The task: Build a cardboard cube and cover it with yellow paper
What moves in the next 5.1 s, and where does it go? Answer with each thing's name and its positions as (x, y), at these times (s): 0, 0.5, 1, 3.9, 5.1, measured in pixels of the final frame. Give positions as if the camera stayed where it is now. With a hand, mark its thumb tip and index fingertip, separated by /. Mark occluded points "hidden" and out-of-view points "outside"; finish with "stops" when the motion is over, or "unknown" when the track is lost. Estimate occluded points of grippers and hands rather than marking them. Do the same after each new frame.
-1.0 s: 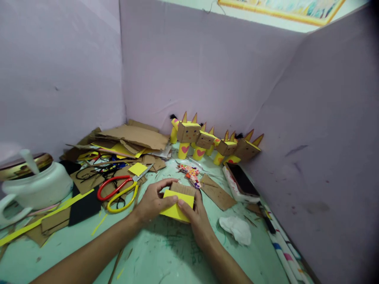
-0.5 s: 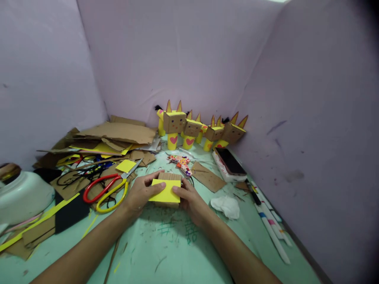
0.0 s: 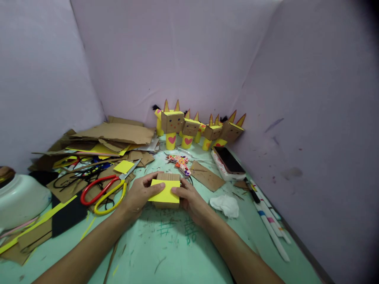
small cardboard cube: (167, 188) (169, 186) (170, 185) (203, 168) (190, 173)
yellow paper square: (165, 192) (167, 194) (168, 192) (197, 177) (194, 174)
red and yellow scissors: (110, 189) (110, 189) (110, 189) (156, 195) (139, 187)
small yellow paper strip: hidden hidden hidden (185, 167) (167, 210)
left hand: (168, 184)/(166, 174) (168, 185)/(165, 174) (167, 184)/(166, 173) (157, 202)/(166, 181) (144, 189)/(148, 183)
right hand: (171, 189)/(170, 178) (171, 187)/(170, 177) (172, 187)/(172, 178) (199, 174)/(210, 159) (196, 170)/(193, 162)

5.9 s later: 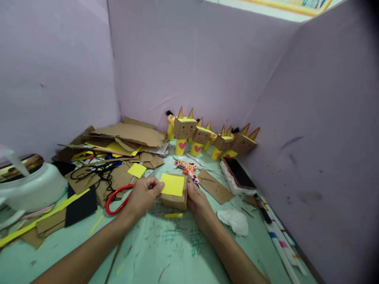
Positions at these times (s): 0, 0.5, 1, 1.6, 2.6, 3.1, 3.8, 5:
small cardboard cube: (186, 188) (178, 192) (178, 192) (178, 192) (178, 192) (180, 191) (175, 188) (176, 187)
yellow paper square: (172, 185) (153, 171) (155, 175) (155, 174) (185, 241) stops
floral hot glue gun: (188, 168) (188, 168) (188, 168) (188, 166) (229, 178) (215, 198) (202, 205) (202, 207)
left hand: (167, 184)/(159, 193) (151, 172)/(145, 179) (152, 176)/(146, 182) (156, 176)/(149, 182) (161, 227)/(175, 221) (179, 206)/(180, 175) (166, 199)/(171, 172) (169, 198)/(172, 172)

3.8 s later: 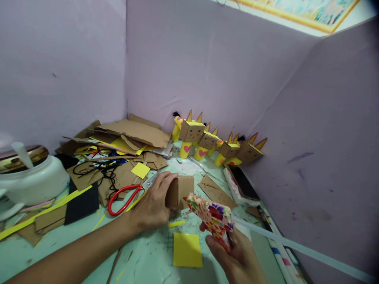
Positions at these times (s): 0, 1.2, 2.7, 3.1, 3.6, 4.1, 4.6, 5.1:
floral hot glue gun: (212, 216) (210, 218) (220, 222) (221, 221) (224, 216) (213, 215) stops
right hand: (207, 231)/(202, 227) (205, 233)/(202, 239) (213, 235)/(212, 240) (214, 233)/(212, 236) (216, 230)/(209, 214) (207, 233)/(202, 230) (207, 233)/(202, 234) (209, 228)/(206, 234)

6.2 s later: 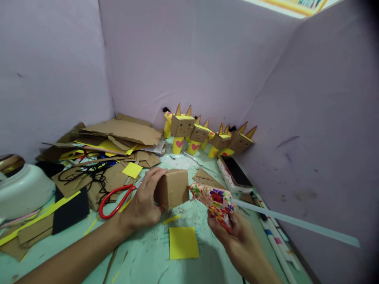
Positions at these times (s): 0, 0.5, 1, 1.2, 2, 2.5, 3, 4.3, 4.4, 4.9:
small cardboard cube: (173, 189) (172, 187) (172, 186) (172, 186) (169, 179) (174, 190) (175, 183) stops
yellow paper square: (184, 242) (184, 242) (184, 242) (184, 242) (184, 242) (184, 242) (184, 242) (179, 208) (182, 212) (182, 205)
floral hot glue gun: (214, 201) (216, 205) (217, 207) (217, 209) (218, 200) (197, 179) (190, 179) stops
left hand: (166, 199)/(168, 171) (166, 197)/(167, 169) (165, 197)/(166, 169) (164, 196)/(167, 169) (168, 194)/(161, 165) (172, 206)/(171, 179) (151, 198)/(150, 200) (185, 217)/(183, 210) (186, 223)/(184, 216) (171, 197)/(166, 200)
right hand: (210, 215)/(210, 220) (211, 218)/(212, 224) (210, 223)/(212, 227) (211, 225)/(212, 230) (211, 213)/(210, 209) (195, 185)/(192, 187) (194, 257)/(187, 226) (184, 230)/(179, 224) (189, 216)/(188, 224) (182, 194)/(178, 191)

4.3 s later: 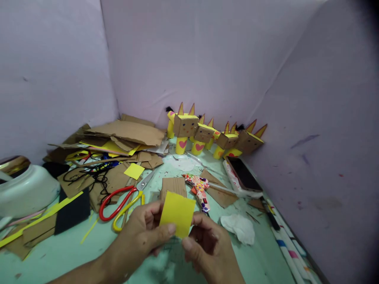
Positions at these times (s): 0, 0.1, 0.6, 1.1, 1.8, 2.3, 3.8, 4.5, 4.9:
small cardboard cube: (173, 187) (173, 187) (173, 187) (173, 187) (173, 187) (173, 187) (170, 198) (169, 197) (173, 196)
yellow paper square: (177, 215) (180, 219) (180, 212) (175, 182) (174, 192) (174, 194) (172, 194) (172, 195) (175, 196)
left hand: (183, 226)/(182, 217) (184, 234)/(183, 223) (169, 202)/(164, 205) (168, 175)/(162, 181) (168, 184)/(160, 190) (168, 186)/(159, 191) (172, 213)/(171, 183) (178, 213)/(172, 186) (177, 212)/(174, 182)
right hand: (181, 240)/(178, 232) (188, 225)/(188, 231) (180, 200)/(177, 196) (185, 178)/(192, 194) (185, 188)/(192, 197) (184, 190)/(191, 196) (173, 212)/(165, 195) (161, 225)/(162, 192) (209, 202)/(202, 174)

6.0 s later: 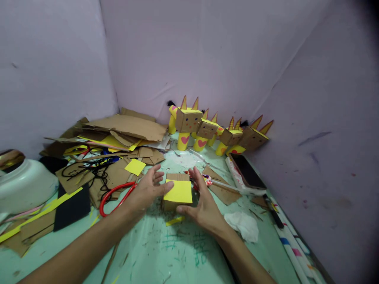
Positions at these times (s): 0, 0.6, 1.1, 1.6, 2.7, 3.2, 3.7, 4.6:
yellow paper square: (178, 192) (178, 190) (179, 190) (177, 190) (182, 202) (180, 198) stops
floral hot glue gun: (202, 181) (202, 181) (202, 181) (202, 181) (226, 175) (221, 186) (222, 189) (222, 190)
left hand: (173, 178)/(160, 164) (165, 182)/(164, 180) (165, 201)/(170, 203) (154, 199)/(161, 169) (179, 216)/(171, 176) (173, 204)/(167, 173) stops
right hand: (176, 208)/(195, 166) (191, 202)/(193, 189) (184, 203)/(185, 201) (206, 194)/(206, 187) (221, 184)/(214, 194) (218, 201)/(215, 201) (221, 199)/(216, 203) (221, 203)/(218, 206)

